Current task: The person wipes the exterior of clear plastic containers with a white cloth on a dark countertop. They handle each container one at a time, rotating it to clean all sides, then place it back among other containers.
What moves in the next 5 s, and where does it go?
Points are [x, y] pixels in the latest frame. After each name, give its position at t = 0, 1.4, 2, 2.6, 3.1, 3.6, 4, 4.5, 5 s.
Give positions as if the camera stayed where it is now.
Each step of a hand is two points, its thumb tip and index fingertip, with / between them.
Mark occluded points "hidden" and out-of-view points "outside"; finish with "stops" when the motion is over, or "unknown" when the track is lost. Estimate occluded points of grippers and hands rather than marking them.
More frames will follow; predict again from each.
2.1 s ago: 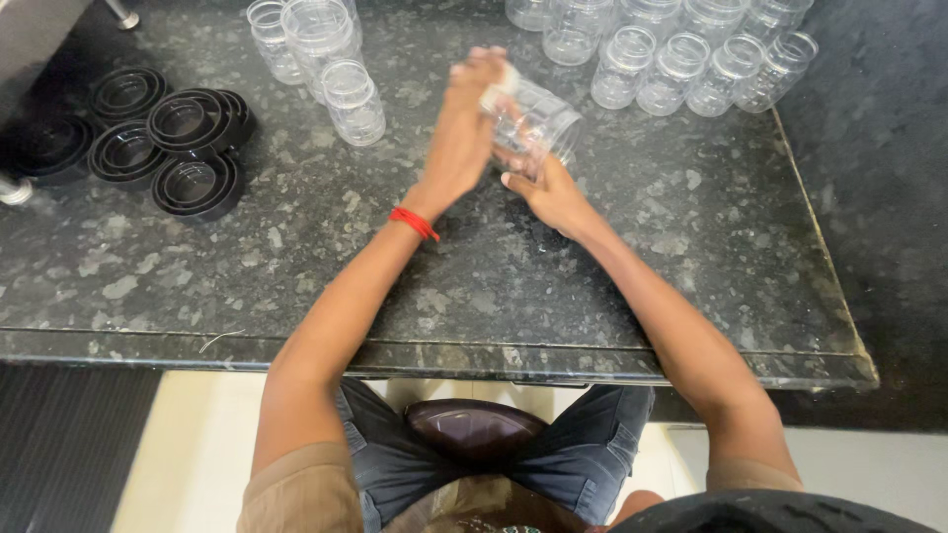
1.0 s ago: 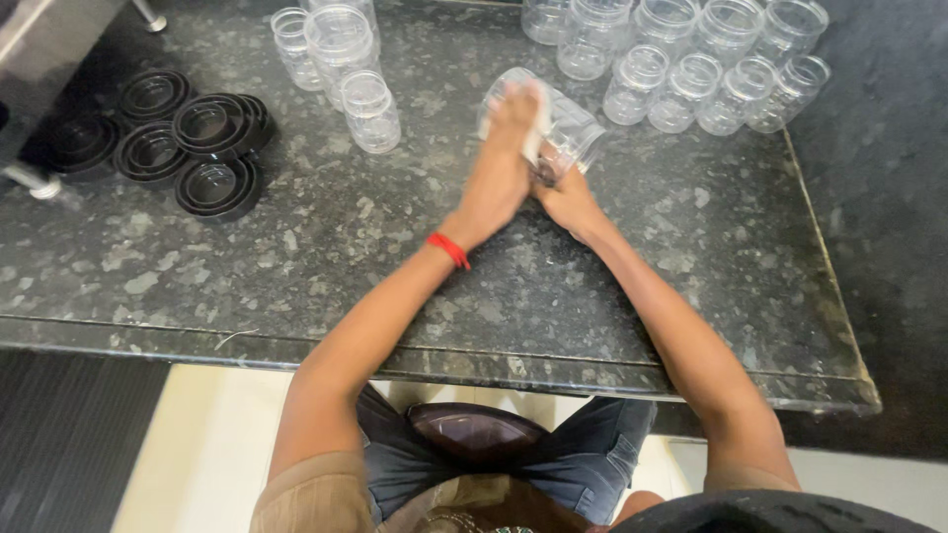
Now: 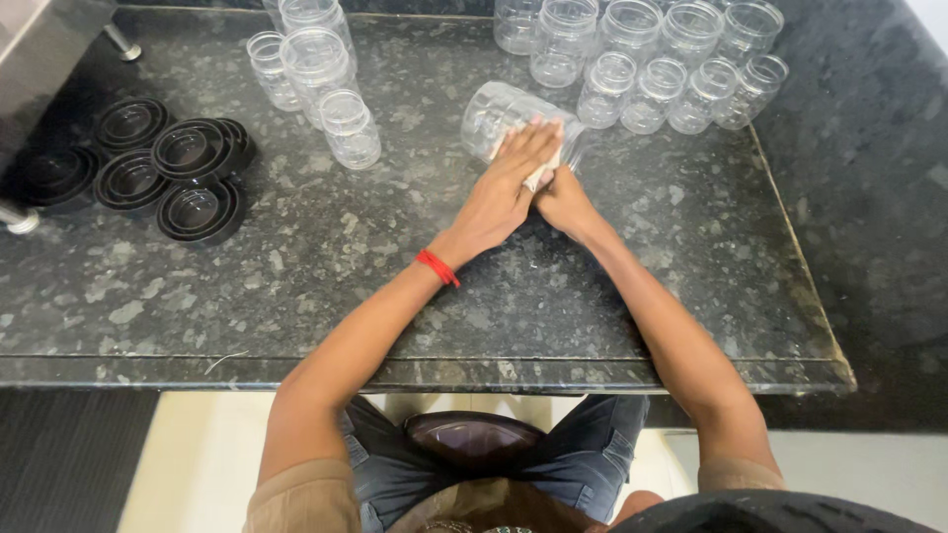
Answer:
white cloth: [536, 157] [518, 135] [473, 104] [508, 133] [507, 130] [495, 125] [485, 100] [477, 95] [481, 111]
left hand: [520, 165]/[542, 125] [512, 149]/[539, 112] [467, 129]/[491, 84] [488, 156]/[512, 108] [489, 149]/[513, 102] [488, 154]/[516, 105] [475, 136]/[503, 78] [485, 123]/[493, 78] [495, 126]/[499, 80]
right hand: [522, 187]/[511, 153] [518, 181]/[512, 128] [509, 198]/[495, 143] [504, 196]/[490, 154] [513, 193]/[498, 147] [515, 187]/[512, 128] [518, 189]/[521, 123] [508, 197]/[499, 132] [508, 201]/[488, 151]

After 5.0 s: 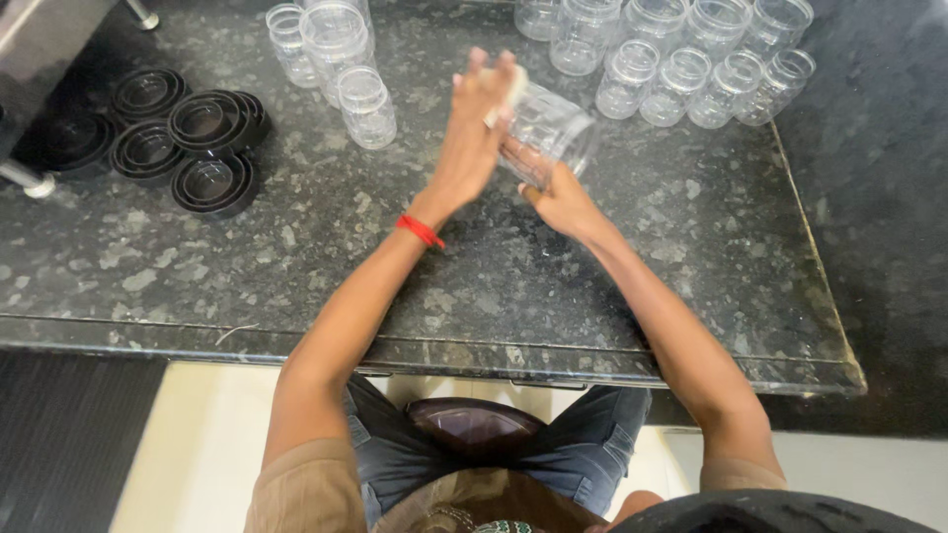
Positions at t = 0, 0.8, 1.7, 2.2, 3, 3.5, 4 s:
large clear plastic jar: [545, 129] [549, 100] [549, 105] [550, 137] [561, 126] [552, 125] [562, 124]
white cloth: [508, 96] [565, 134] [549, 122] [512, 90] [527, 100] [548, 118] [505, 90]
left hand: [522, 111]/[528, 65] [560, 154]/[579, 110] [534, 131]/[548, 84] [508, 98]/[518, 68] [517, 112]/[532, 76] [531, 125]/[545, 86] [500, 99]/[501, 63]
right hand: [528, 190]/[511, 139] [539, 171]/[542, 107] [536, 177]/[531, 119] [538, 159]/[530, 112] [534, 184]/[518, 141] [538, 184]/[518, 145] [524, 166]/[548, 90]

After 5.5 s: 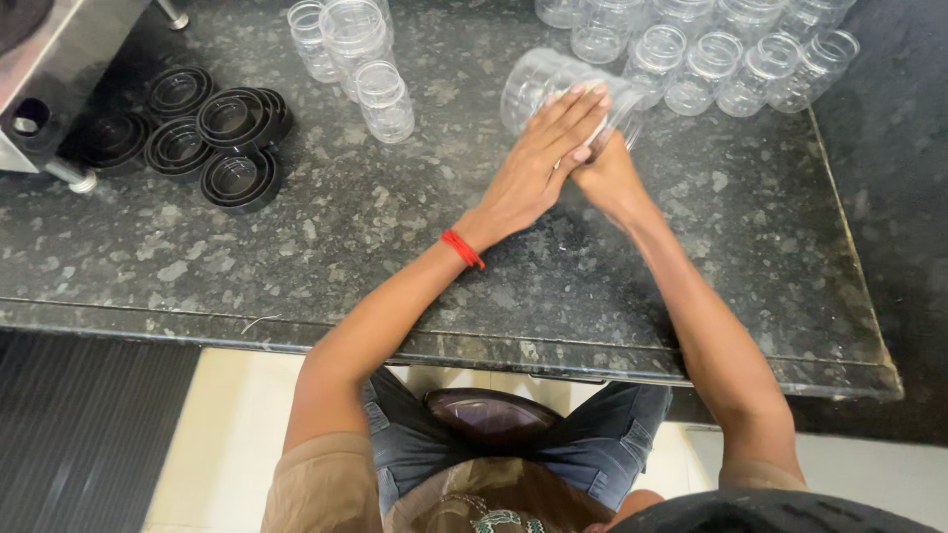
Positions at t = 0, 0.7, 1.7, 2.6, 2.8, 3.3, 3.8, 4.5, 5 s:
large clear plastic jar: [570, 104] [572, 136] [592, 158] [556, 126] [572, 125] [567, 111] [577, 113] [580, 102] [588, 88]
white cloth: [590, 126] [517, 117] [549, 109] [506, 102] [531, 112] [501, 104] [549, 114] [504, 90] [533, 102]
left hand: [574, 140]/[591, 95] [515, 88]/[535, 109] [552, 105]/[557, 106] [509, 81]/[519, 96] [530, 95]/[530, 102] [498, 77]/[517, 84] [551, 115]/[539, 109] [519, 80]/[529, 85] [537, 99]/[534, 88]
right hand: [558, 166]/[545, 142] [599, 129]/[594, 120] [634, 82]/[624, 71] [613, 86]/[600, 80] [628, 78]/[595, 83] [584, 127]/[623, 62] [649, 71]/[603, 81] [623, 98]/[642, 49] [664, 70]/[643, 47]

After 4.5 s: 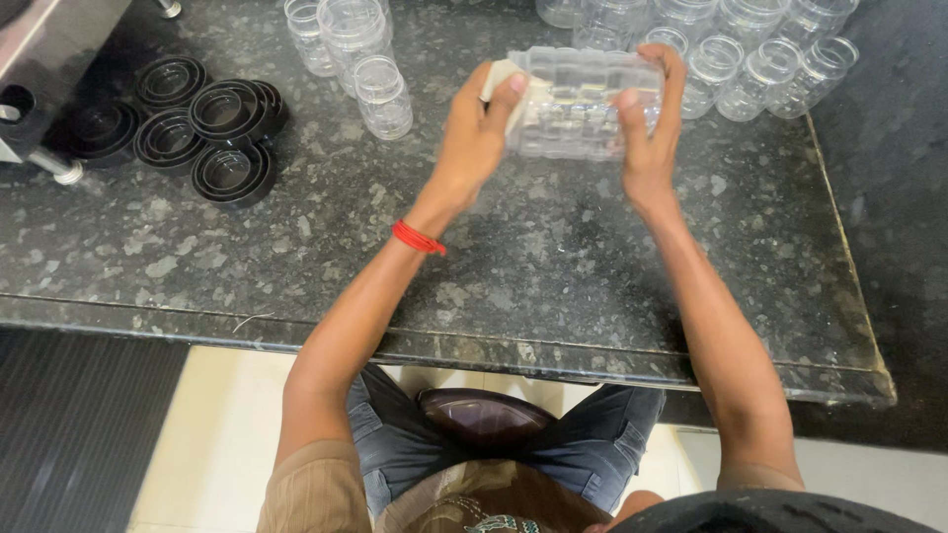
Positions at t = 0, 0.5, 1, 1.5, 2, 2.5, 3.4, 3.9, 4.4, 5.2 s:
large clear plastic jar: [582, 104] [590, 89] [592, 100] [608, 122] [622, 104] [609, 117] [579, 142] [570, 151] [586, 138] [557, 171]
white cloth: [507, 89] [535, 102] [519, 100] [578, 161] [555, 103] [554, 141] [536, 159] [561, 171] [539, 157] [587, 195]
left hand: [522, 80]/[531, 85] [540, 99]/[537, 88] [527, 93]/[536, 92] [560, 173]/[572, 158] [527, 116]/[555, 84] [553, 154]/[567, 123] [520, 209]/[542, 188] [526, 217]/[563, 178] [512, 205]/[541, 176] [548, 253]/[594, 190]
right hand: [626, 101]/[645, 51] [667, 73]/[646, 50] [639, 102]/[663, 41] [678, 65]/[618, 91] [702, 60]/[633, 82] [685, 67]/[628, 89] [648, 75]/[608, 86] [626, 88]/[594, 100] [658, 76]/[617, 96] [613, 98]/[574, 109]

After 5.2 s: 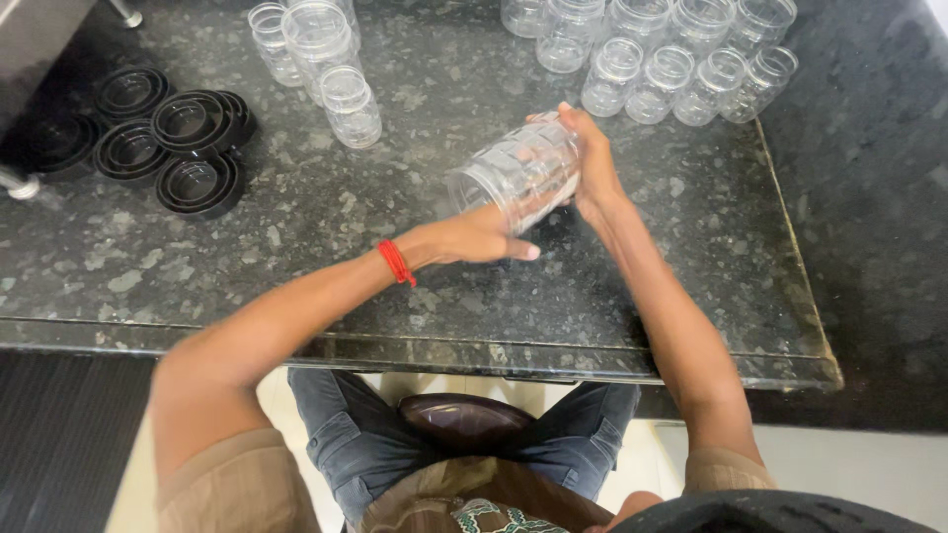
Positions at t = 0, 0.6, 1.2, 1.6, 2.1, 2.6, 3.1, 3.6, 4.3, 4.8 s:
large clear plastic jar: [520, 175] [538, 148] [560, 130] [535, 146] [551, 135] [525, 157] [523, 159] [535, 145] [510, 152] [520, 153]
white cloth: [550, 197] [536, 160] [531, 173] [541, 190] [533, 176] [546, 151] [544, 153] [564, 174] [519, 164] [564, 169]
left hand: [515, 254]/[555, 192] [497, 198]/[534, 167] [514, 209]/[535, 178] [528, 240]/[545, 186] [540, 223]/[555, 171] [509, 248]/[548, 186] [489, 205]/[531, 172] [537, 237]/[566, 172] [493, 229]/[529, 176] [518, 255]/[544, 187]
right hand: [568, 104]/[533, 115] [607, 85]/[551, 90] [620, 79]/[590, 63] [589, 90]/[572, 61] [608, 85]/[589, 72] [579, 106]/[550, 82] [563, 115]/[543, 91] [587, 106]/[559, 75] [562, 103]/[543, 91] [576, 108]/[538, 88]

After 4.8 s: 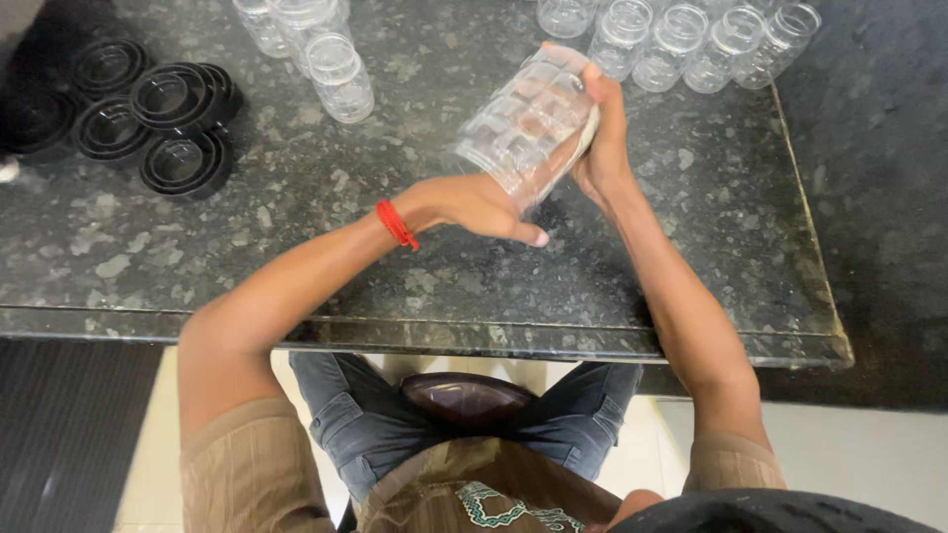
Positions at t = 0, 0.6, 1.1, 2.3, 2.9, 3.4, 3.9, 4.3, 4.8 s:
large clear plastic jar: [527, 129] [535, 126] [515, 141] [516, 137] [523, 142] [539, 133] [549, 112] [539, 122] [540, 105]
white cloth: [575, 147] [581, 141] [542, 141] [540, 136] [554, 142] [578, 158] [547, 155] [534, 172] [554, 129]
left hand: [525, 237]/[553, 166] [515, 231]/[542, 190] [502, 177]/[557, 151] [491, 207]/[547, 157] [493, 206]/[550, 162] [549, 238]/[575, 153] [514, 207]/[538, 163] [513, 219]/[528, 185] [491, 202]/[542, 151]
right hand: [589, 79]/[548, 58] [609, 68]/[554, 51] [560, 98]/[544, 64] [575, 86]/[551, 55] [582, 83]/[550, 57] [597, 74]/[551, 59] [617, 55]/[574, 34] [611, 62]/[565, 44] [623, 67]/[576, 33]

